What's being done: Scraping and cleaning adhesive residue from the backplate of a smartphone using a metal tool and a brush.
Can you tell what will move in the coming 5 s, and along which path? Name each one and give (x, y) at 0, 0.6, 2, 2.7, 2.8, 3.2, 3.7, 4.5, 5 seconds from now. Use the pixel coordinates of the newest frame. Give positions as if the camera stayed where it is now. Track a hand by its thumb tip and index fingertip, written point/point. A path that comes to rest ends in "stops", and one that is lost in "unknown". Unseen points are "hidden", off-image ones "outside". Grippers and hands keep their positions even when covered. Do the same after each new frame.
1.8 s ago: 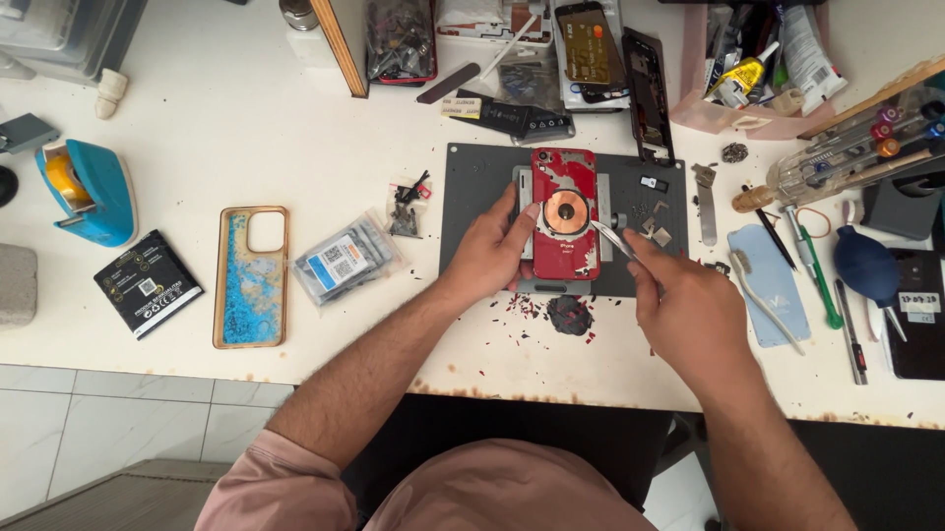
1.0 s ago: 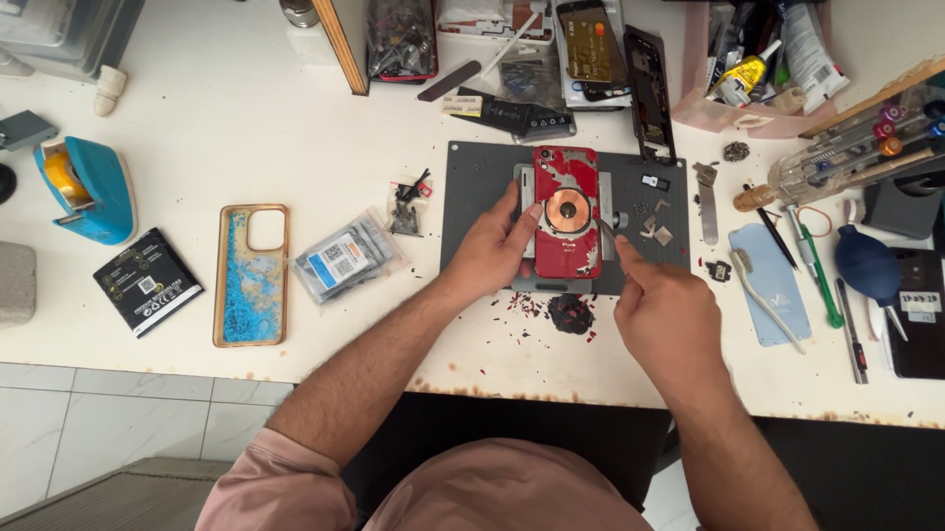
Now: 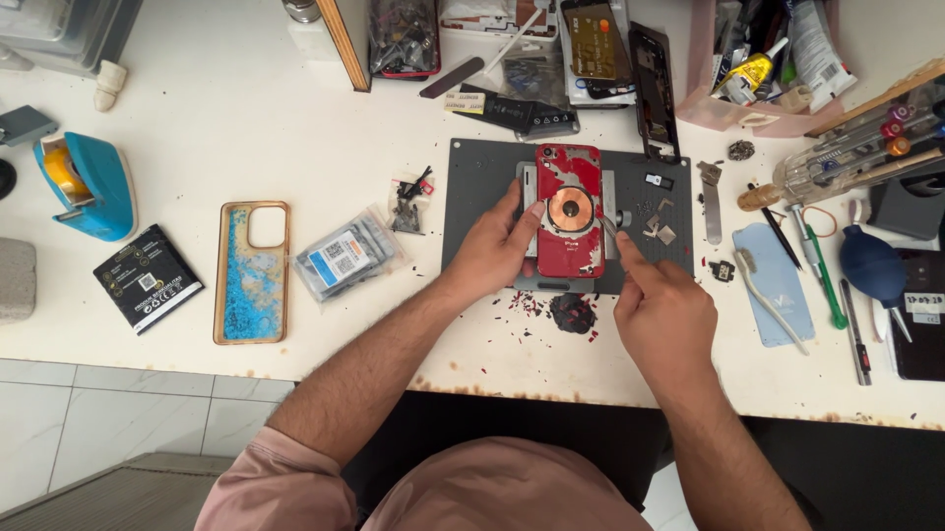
metal scraping knife: (613, 229) (616, 223) (631, 275) (633, 226) (631, 241) (633, 266) (623, 289) (619, 229) (615, 230)
left hand: (539, 205)/(523, 191) (541, 206)/(524, 191) (503, 189)/(512, 189) (501, 205)/(518, 192) (502, 206)/(518, 193) (505, 208)/(518, 196) (514, 190)/(517, 182) (538, 206)/(522, 188) (539, 206)/(523, 181)
right hand: (638, 273)/(621, 241) (642, 262)/(625, 238) (659, 288)/(636, 274) (662, 242)/(642, 228) (656, 253)/(640, 242) (658, 279)/(642, 266) (647, 303)/(633, 287) (645, 259)/(632, 241) (649, 268)/(625, 245)

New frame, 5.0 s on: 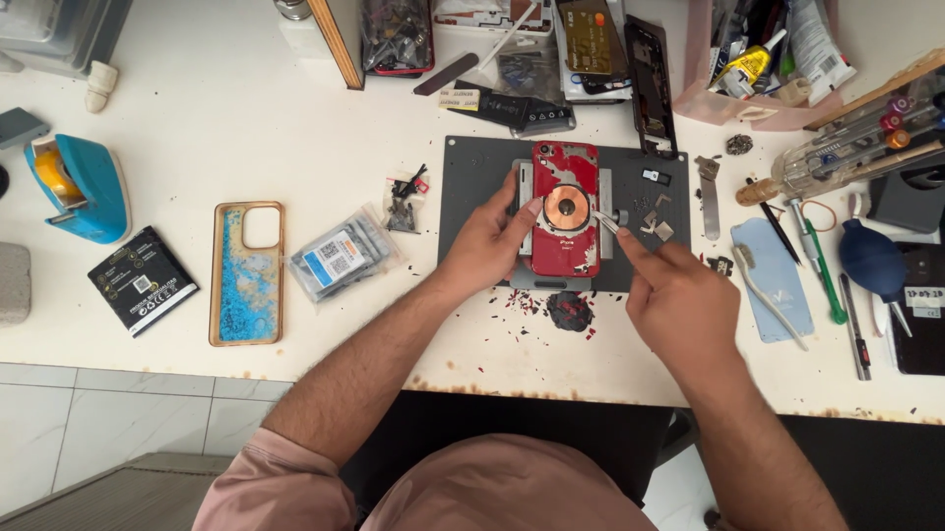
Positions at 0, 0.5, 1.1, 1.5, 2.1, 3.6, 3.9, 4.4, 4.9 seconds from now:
metal scraping knife: (613, 226) (615, 221) (630, 224) (622, 235) (626, 241) (734, 331) stops
white toothbrush: (769, 301) (769, 301) (769, 301) hidden hidden (763, 289) (801, 253) (656, 199) (632, 246)
left hand: (535, 203)/(519, 177) (536, 203)/(523, 179) (518, 188)/(509, 173) (483, 194)/(501, 175) (503, 191)/(505, 178) (489, 206)/(502, 184) (508, 193)/(508, 170) (516, 201)/(514, 179) (516, 200)/(516, 180)
right hand: (647, 264)/(622, 241) (646, 264)/(622, 234) (649, 246)/(643, 229) (654, 252)/(632, 239) (651, 257)/(632, 240) (769, 303)/(764, 286) (797, 281)/(804, 268) (660, 221)/(653, 191) (644, 261)/(633, 236)

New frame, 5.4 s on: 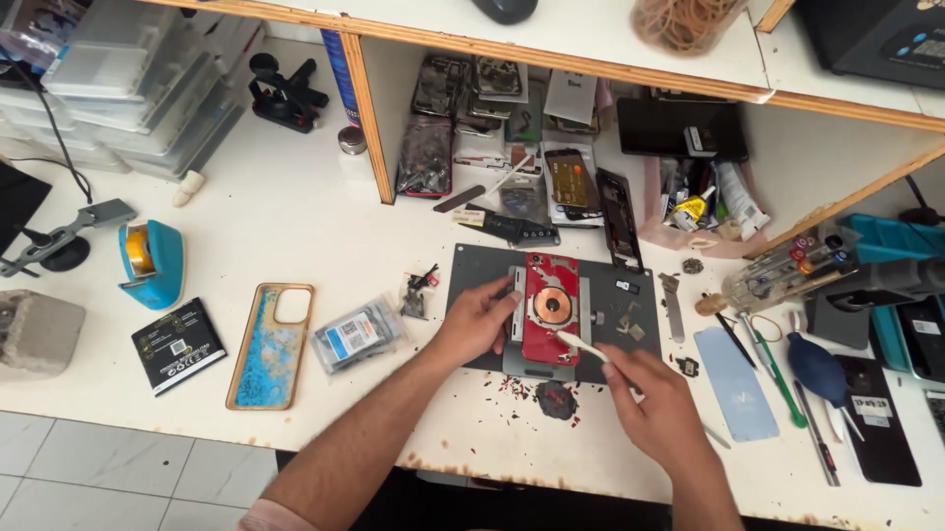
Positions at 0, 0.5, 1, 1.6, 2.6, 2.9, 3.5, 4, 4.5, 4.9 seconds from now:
white toothbrush: (595, 351) (592, 363) (577, 375) (575, 376) (606, 291) (611, 315) (585, 363) (583, 349) (586, 347) (537, 268)
left hand: (518, 294)/(514, 275) (518, 293)/(513, 276) (518, 293)/(514, 274) (512, 285)/(511, 268) (513, 294)/(513, 277) (513, 295)/(513, 283) (515, 295)/(513, 268) (514, 295)/(516, 270) (575, 358)/(582, 337) (532, 281)/(529, 311)
right hand: (610, 373)/(599, 347) (605, 384)/(592, 358) (590, 398)/(577, 366) (587, 397)/(577, 370) (615, 307)/(609, 288) (619, 331)/(610, 314) (595, 384)/(582, 356) (594, 371)/(588, 346) (593, 376)/(599, 358) (626, 377)/(648, 345)

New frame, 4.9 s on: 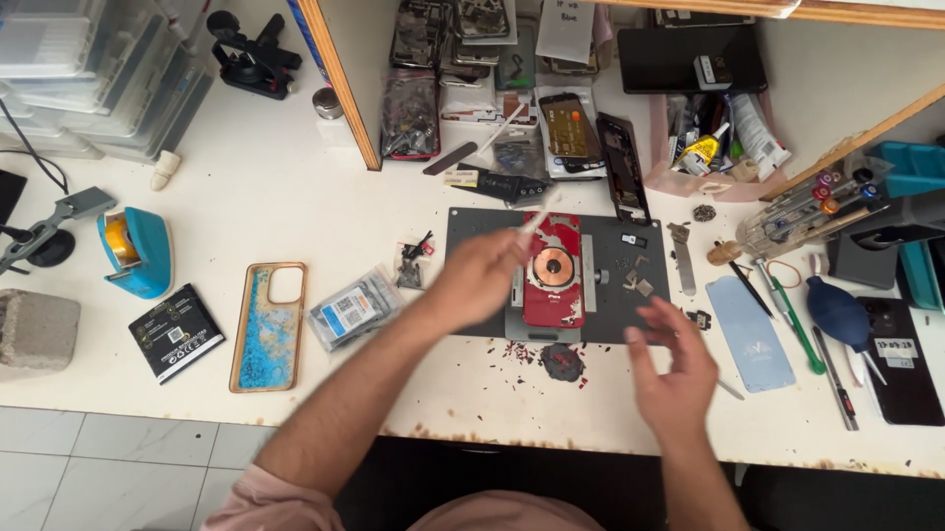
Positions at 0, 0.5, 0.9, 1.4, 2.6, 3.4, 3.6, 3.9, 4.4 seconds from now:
white toothbrush: (532, 226) (550, 206) (545, 218) (550, 265) (537, 288) (528, 298) (534, 309) (539, 226) (545, 228)
left hand: (527, 241)/(527, 272) (542, 216)/(529, 214) (539, 222)/(520, 224) (532, 269)/(522, 269) (529, 295)/(507, 296) (514, 310)/(497, 310) (525, 312)/(506, 319) (532, 233)/(510, 243) (539, 236)/(517, 240)
right hand: (632, 334)/(654, 299) (661, 334)/(670, 318) (667, 337)/(672, 320) (667, 336)/(669, 323) (665, 337)/(660, 332) stops

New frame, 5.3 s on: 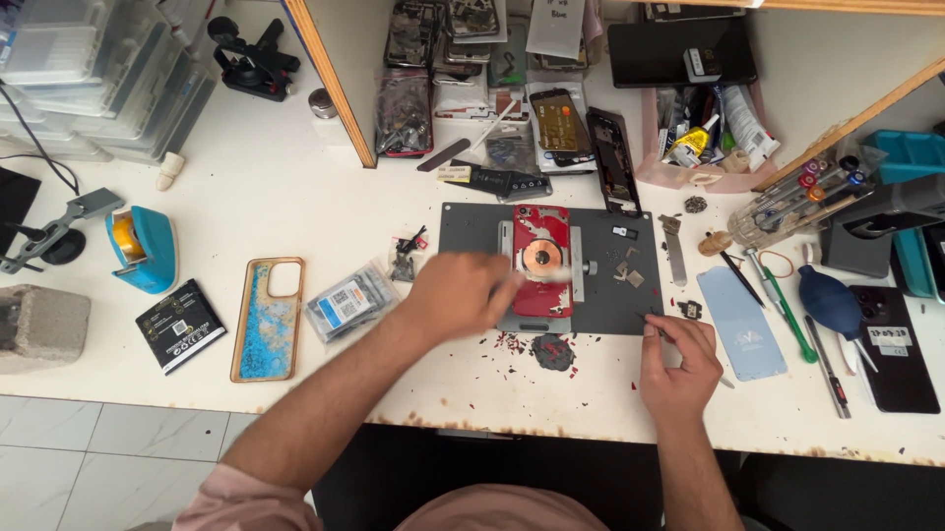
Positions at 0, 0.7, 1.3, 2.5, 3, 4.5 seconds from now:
metal scraping knife: (725, 381) (725, 381) (725, 381) (725, 381) (725, 381) (687, 354)
white toothbrush: (527, 276) (530, 289) (530, 261) (505, 264) (529, 318) (770, 356)
left hand: (517, 285)/(499, 288) (523, 294)/(504, 297) (521, 265)/(504, 272) (498, 271)/(479, 280) (521, 325)/(503, 323) (501, 250)/(500, 241)
right hand: (652, 325)/(648, 320) (654, 327)/(648, 320) (652, 326)/(648, 321) (653, 326)/(649, 320) (656, 326)/(651, 319) (691, 361)/(701, 340)

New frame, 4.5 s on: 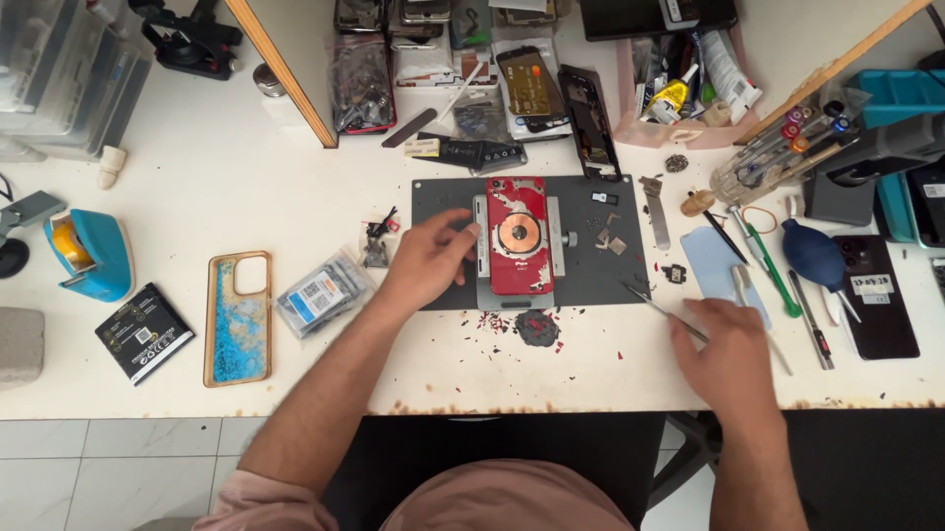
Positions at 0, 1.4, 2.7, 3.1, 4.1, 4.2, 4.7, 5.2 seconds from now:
metal scraping knife: (673, 317) (566, 230) (563, 228) (564, 231) (583, 240) (582, 237) (566, 231) (563, 230)
left hand: (475, 227)/(474, 217) (495, 242)/(482, 204) (498, 240)/(487, 207) (497, 240)/(487, 210) (489, 240)/(486, 245) (483, 239)/(484, 235) (492, 257)/(478, 208) (494, 257)/(482, 205)
right hand: (677, 324)/(687, 302) (598, 260)/(582, 242) (594, 257)/(579, 240) (599, 265)/(573, 243) (585, 247)/(587, 236) (589, 245)/(587, 230) (596, 258)/(578, 239) (595, 264)/(571, 241)

